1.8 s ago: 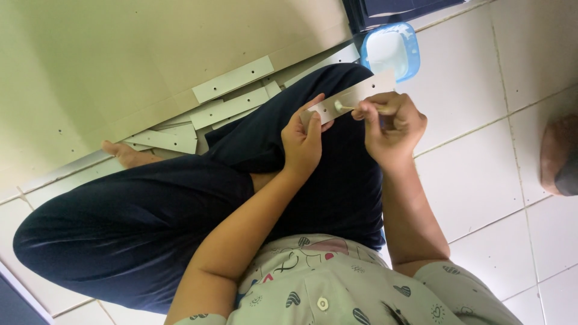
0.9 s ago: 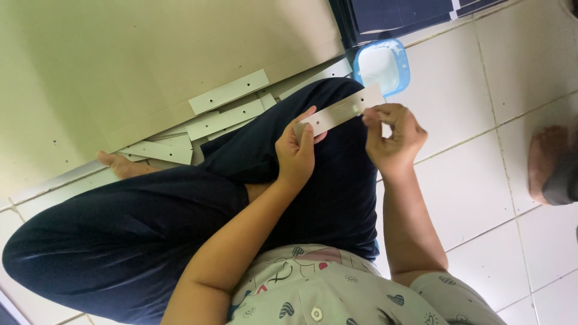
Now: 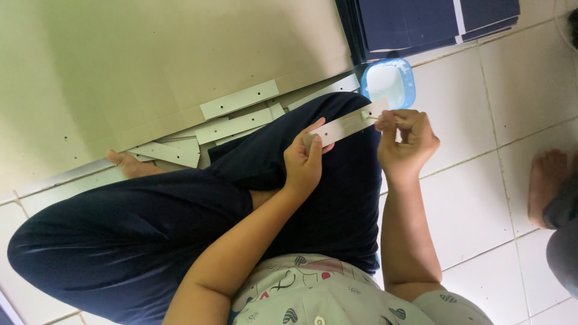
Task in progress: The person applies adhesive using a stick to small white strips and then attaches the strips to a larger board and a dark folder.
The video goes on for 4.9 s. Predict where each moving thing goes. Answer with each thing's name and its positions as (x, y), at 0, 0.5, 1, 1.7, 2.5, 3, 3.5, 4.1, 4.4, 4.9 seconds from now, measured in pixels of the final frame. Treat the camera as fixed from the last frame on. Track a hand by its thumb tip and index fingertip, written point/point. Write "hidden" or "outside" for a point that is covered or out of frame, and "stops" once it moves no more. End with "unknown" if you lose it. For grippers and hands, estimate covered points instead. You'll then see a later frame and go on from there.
white cardboard strip with two holes: (348, 125) (348, 125) (348, 124) (349, 124) (348, 124) (348, 124) (347, 124) (348, 123) (349, 122) (359, 99)
thin glue applicator stick: (382, 118) (382, 113) (385, 113) (368, 129) (379, 120) (385, 109) (363, 121) (372, 120) (360, 125) (441, 89)
left hand: (317, 138)/(321, 124) (317, 138)/(322, 124) (317, 137)/(322, 123) (316, 138)/(321, 122) (317, 137)/(321, 122) (316, 137)/(319, 121) (316, 138)/(318, 120) (316, 137)/(319, 120) (316, 135)/(319, 119) (330, 110)/(333, 98)
right hand: (390, 109)/(396, 128) (393, 101)/(396, 117) (399, 98)/(403, 113) (367, 119)/(375, 135) (390, 105)/(395, 120) (399, 97)/(401, 113) (373, 106)/(379, 118) (386, 105)/(391, 120) (373, 112)/(383, 127) (463, 90)/(462, 96)

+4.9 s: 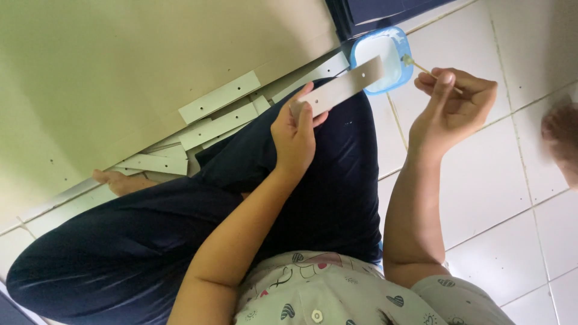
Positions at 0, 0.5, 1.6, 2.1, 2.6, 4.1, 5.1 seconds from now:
white cardboard strip with two holes: (340, 88) (343, 70) (16, 142) outside (26, 202) (48, 191) (53, 188)
thin glue applicator stick: (428, 73) (383, 81) hidden hidden hidden hidden hidden
left hand: (308, 105)/(311, 89) (311, 83)/(316, 71) outside unknown
right hand: (453, 74)/(454, 78) (384, 75)/(387, 81) (104, 122)/(98, 112) outside (66, 186)/(42, 177) (86, 182)/(63, 172) (87, 182)/(66, 171)

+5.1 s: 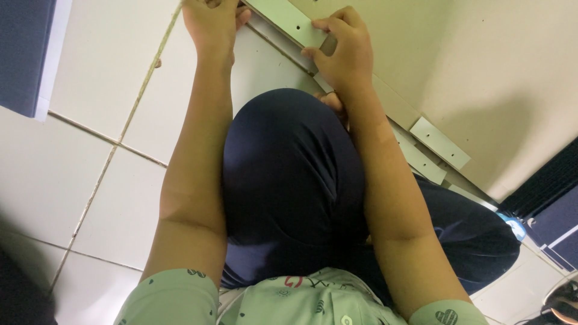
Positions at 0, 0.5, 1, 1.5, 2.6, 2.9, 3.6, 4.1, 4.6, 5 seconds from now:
white cardboard strip with two holes: (280, 14) (279, 12) (267, 2) (266, 3) outside outside outside (265, 3) (264, 3) (258, 6)
left hand: outside outside outside outside outside outside/(288, 2) outside outside outside outside/(237, 5)
right hand: (304, 52)/(315, 26) (287, 50)/(297, 5) (288, 33)/(277, 6) (290, 35)/(278, 12) (287, 52)/outside (298, 32)/outside (308, 39)/(294, 3) (300, 46)/(307, 16) (295, 51)/(303, 23) (313, 50)/(316, 29)

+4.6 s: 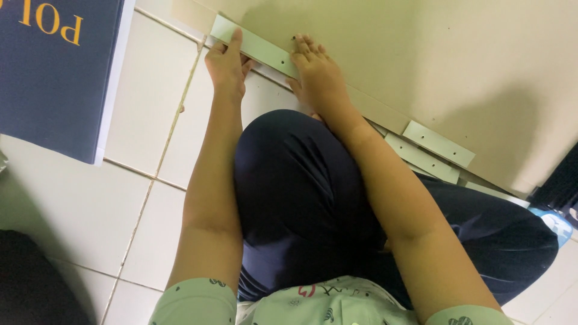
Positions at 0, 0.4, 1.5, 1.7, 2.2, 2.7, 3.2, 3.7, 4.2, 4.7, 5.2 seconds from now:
white cardboard strip with two holes: (258, 49) (254, 51) (261, 37) stops
large navy paper sheet with beige inner side: (411, 63) (411, 63) (411, 63) (411, 63) (411, 63) (411, 63) (411, 63) (412, 58) (451, 49) (443, 34) (414, 31)
left hand: (238, 31)/(240, 44) (241, 42)/(238, 54) (396, 147)/(403, 130) (373, 140)/(375, 124) (378, 124)/(373, 113) (383, 132)/(393, 125) (377, 106)/(388, 116) (386, 111)/(392, 114) (411, 120)/(400, 113) (461, 99)/(442, 98) (425, 118)/(405, 104)
right hand: (290, 81)/(293, 58) (304, 78)/(305, 61) (428, 146)/(431, 134) (406, 144)/(410, 133) (410, 160)/(414, 147) (411, 148)/(417, 140) (452, 120)/(456, 113) (491, 150)/(487, 154) (559, 144)/(575, 150) (438, 131)/(452, 118) (469, 109)/(499, 105)

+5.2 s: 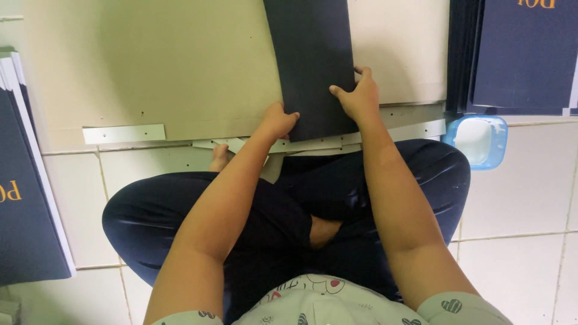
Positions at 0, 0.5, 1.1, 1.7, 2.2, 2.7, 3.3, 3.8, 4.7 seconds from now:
white cardboard strip with two holes: (125, 134) (125, 134) (153, 133) (144, 109) (127, 103) (95, 73) (100, 57) (112, 68) (141, 70)
large navy paper sheet with beige inner side: (226, 68) (234, 75) (262, 109) (289, 145) (268, 160) (256, 142) (262, 120) (285, 119) (332, 110)
left hand: (302, 114)/(288, 110) (350, 140)/(349, 97) (362, 131)/(378, 117) (290, 160)/(288, 137) (257, 165)/(253, 135) (220, 126)/(215, 139) (150, 140)/(160, 128) (258, 129)/(279, 131) (191, 116)/(226, 128)
right hand: (332, 86)/(358, 67) (351, 78)/(364, 79) (414, 88)/(427, 67) (337, 128)/(344, 129) (300, 136)/(311, 138) (306, 108)/(296, 128) (288, 126)/(300, 110) (292, 119)/(293, 126) (403, 72)/(387, 92)

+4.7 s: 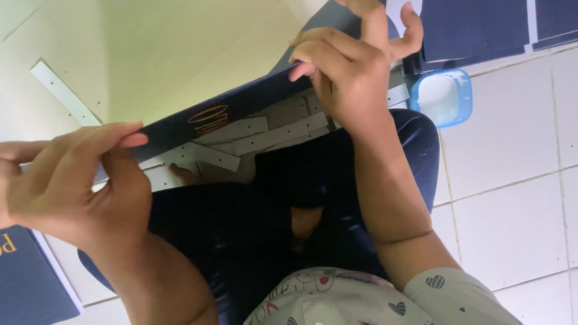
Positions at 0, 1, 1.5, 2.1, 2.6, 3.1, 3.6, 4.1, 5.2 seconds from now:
white cardboard strip with two holes: (65, 94) (75, 93) (74, 91) (60, 97) (52, 88) stops
large navy paper sheet with beige inner side: (221, 86) (237, 82) (237, 84) (210, 78) (204, 74) (182, 108) (168, 124) (167, 126) (172, 114)
left hand: (97, 123)/(136, 128) (79, 157)/(104, 132) (94, 114)/(103, 119) (252, 80)/(256, 95) (251, 79)/(257, 100) (277, 80)/(279, 99) (278, 81)/(277, 99) (282, 78)/(285, 94) (281, 97)/(283, 106)
right hand: (302, 35)/(300, 60) (397, 0)/(387, 20) (392, 26)/(377, 37) (360, 23)/(350, 44) (340, 34)/(320, 60) (332, 40)/(313, 76) (341, 44)/(313, 80) (311, 57)/(306, 80) (423, 40)/(384, 37)

